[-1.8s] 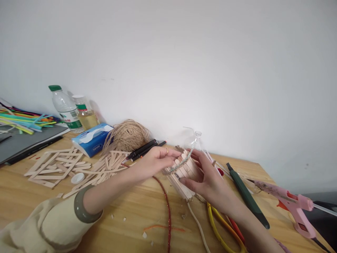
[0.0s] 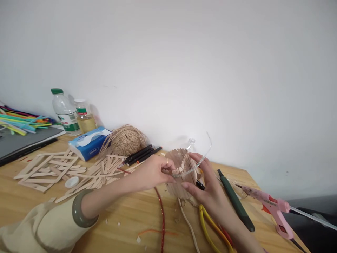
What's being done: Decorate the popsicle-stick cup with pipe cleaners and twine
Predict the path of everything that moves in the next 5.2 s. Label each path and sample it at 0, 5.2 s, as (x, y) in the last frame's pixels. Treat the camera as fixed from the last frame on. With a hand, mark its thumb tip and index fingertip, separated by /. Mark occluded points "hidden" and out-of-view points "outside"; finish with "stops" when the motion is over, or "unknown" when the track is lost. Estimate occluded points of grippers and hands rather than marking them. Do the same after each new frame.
popsicle-stick cup: (183, 176) (188, 190)
silver tinsel pipe cleaner: (194, 169) (232, 240)
pink hot glue gun: (269, 202) (256, 244)
left hand: (176, 181)/(173, 179) (186, 207)/(184, 212)
right hand: (183, 180)/(188, 157) (240, 233)/(239, 242)

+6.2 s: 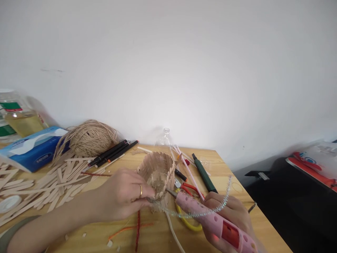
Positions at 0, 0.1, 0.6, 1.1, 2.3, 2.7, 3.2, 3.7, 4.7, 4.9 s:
popsicle-stick cup: (157, 180) (158, 180) (157, 181) (156, 182) (152, 177) (153, 175) (151, 174) (150, 182) stops
silver tinsel pipe cleaner: (196, 215) (196, 216) (197, 219) (194, 212) (178, 190) (178, 187) (172, 175) (168, 166) (160, 173) (161, 171)
pink hot glue gun: hidden hidden hidden hidden (256, 192) (244, 178) (228, 174) (226, 170) stops
left hand: (152, 199)/(154, 202) (152, 198)/(154, 201) (152, 199)/(154, 201) (153, 199)/(153, 201) (151, 190)/(151, 188) (153, 186)/(153, 184) (147, 178)/(149, 176) (150, 181)/(146, 182) (148, 188)/(142, 188) (146, 186)/(142, 186)

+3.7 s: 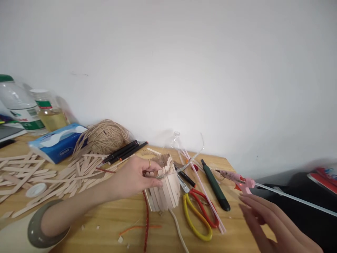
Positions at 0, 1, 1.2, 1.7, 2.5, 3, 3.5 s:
popsicle-stick cup: (163, 185) (161, 188) (163, 186) (164, 187) (174, 194) (170, 184) (170, 185)
silver tinsel pipe cleaner: (180, 170) (172, 176) (173, 174) (173, 178) (182, 179) (177, 175) (175, 175)
left hand: (163, 183)/(158, 184) (160, 190)/(154, 190) (159, 188)/(155, 188) (158, 191)/(153, 191) (154, 192)/(149, 187) (158, 174)/(162, 173) (157, 176)/(161, 177)

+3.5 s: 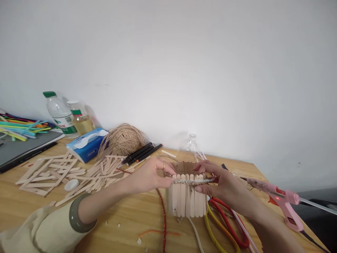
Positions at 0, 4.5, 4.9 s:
popsicle-stick cup: (187, 192) (188, 178) (189, 179)
silver tinsel pipe cleaner: (193, 182) (208, 204) (214, 207)
left hand: (174, 182)/(178, 183) (179, 193)/(191, 190) (179, 195)/(191, 190)

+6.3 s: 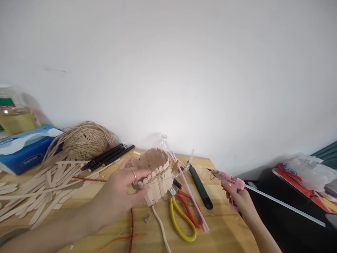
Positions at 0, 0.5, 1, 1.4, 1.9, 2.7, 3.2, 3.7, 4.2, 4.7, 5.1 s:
popsicle-stick cup: (154, 177) (156, 183) (155, 190) (153, 190) (154, 186) (152, 182) (154, 186) (153, 197) (151, 199) (149, 197) (145, 195)
silver tinsel pipe cleaner: (167, 179) (161, 169) (161, 173) (159, 174) (160, 174) (158, 178) (159, 189) (160, 185) (156, 187) (157, 189) (155, 191)
pink hot glue gun: (230, 182) (223, 182) stops
left hand: (147, 185)/(153, 174) (148, 181)/(151, 169) (148, 185)/(156, 175) (146, 186)/(154, 175) (146, 185)/(152, 176) (145, 187)/(152, 181) (142, 196)/(151, 190) (149, 189)/(149, 186) (145, 190)/(145, 190) (148, 186)/(149, 194) (149, 191)/(149, 198)
right hand: (221, 181)/(227, 195) (216, 185)/(219, 190) unknown

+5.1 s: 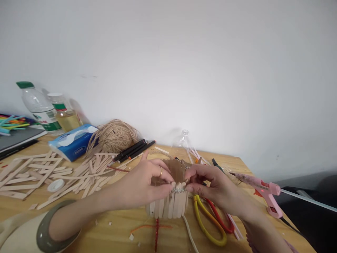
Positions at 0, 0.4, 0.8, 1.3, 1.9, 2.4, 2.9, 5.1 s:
popsicle-stick cup: (170, 192) (170, 192) (170, 193) (170, 177) (177, 176) (177, 173) (177, 177) (170, 193)
silver tinsel pipe cleaner: (180, 189) (180, 190) (178, 191) (178, 180) (185, 181) (187, 197) (192, 207) (182, 181)
pink hot glue gun: (262, 188) (262, 188) (262, 188) (262, 188) (262, 188) (262, 188) (262, 188) (243, 197)
left hand: (173, 188)/(173, 195) (172, 191)/(174, 195) (171, 198)/(175, 192) (171, 184)/(166, 182) (169, 192)/(161, 187) (167, 200)/(166, 199) (164, 196)/(175, 205) (169, 191)/(173, 177)
right hand: (183, 185)/(184, 185) (184, 186)/(185, 185) (182, 186)/(184, 186) (184, 182)/(180, 165) (195, 176)/(198, 183) (203, 182)/(207, 191) (203, 192)/(205, 156) (217, 192)/(208, 187)

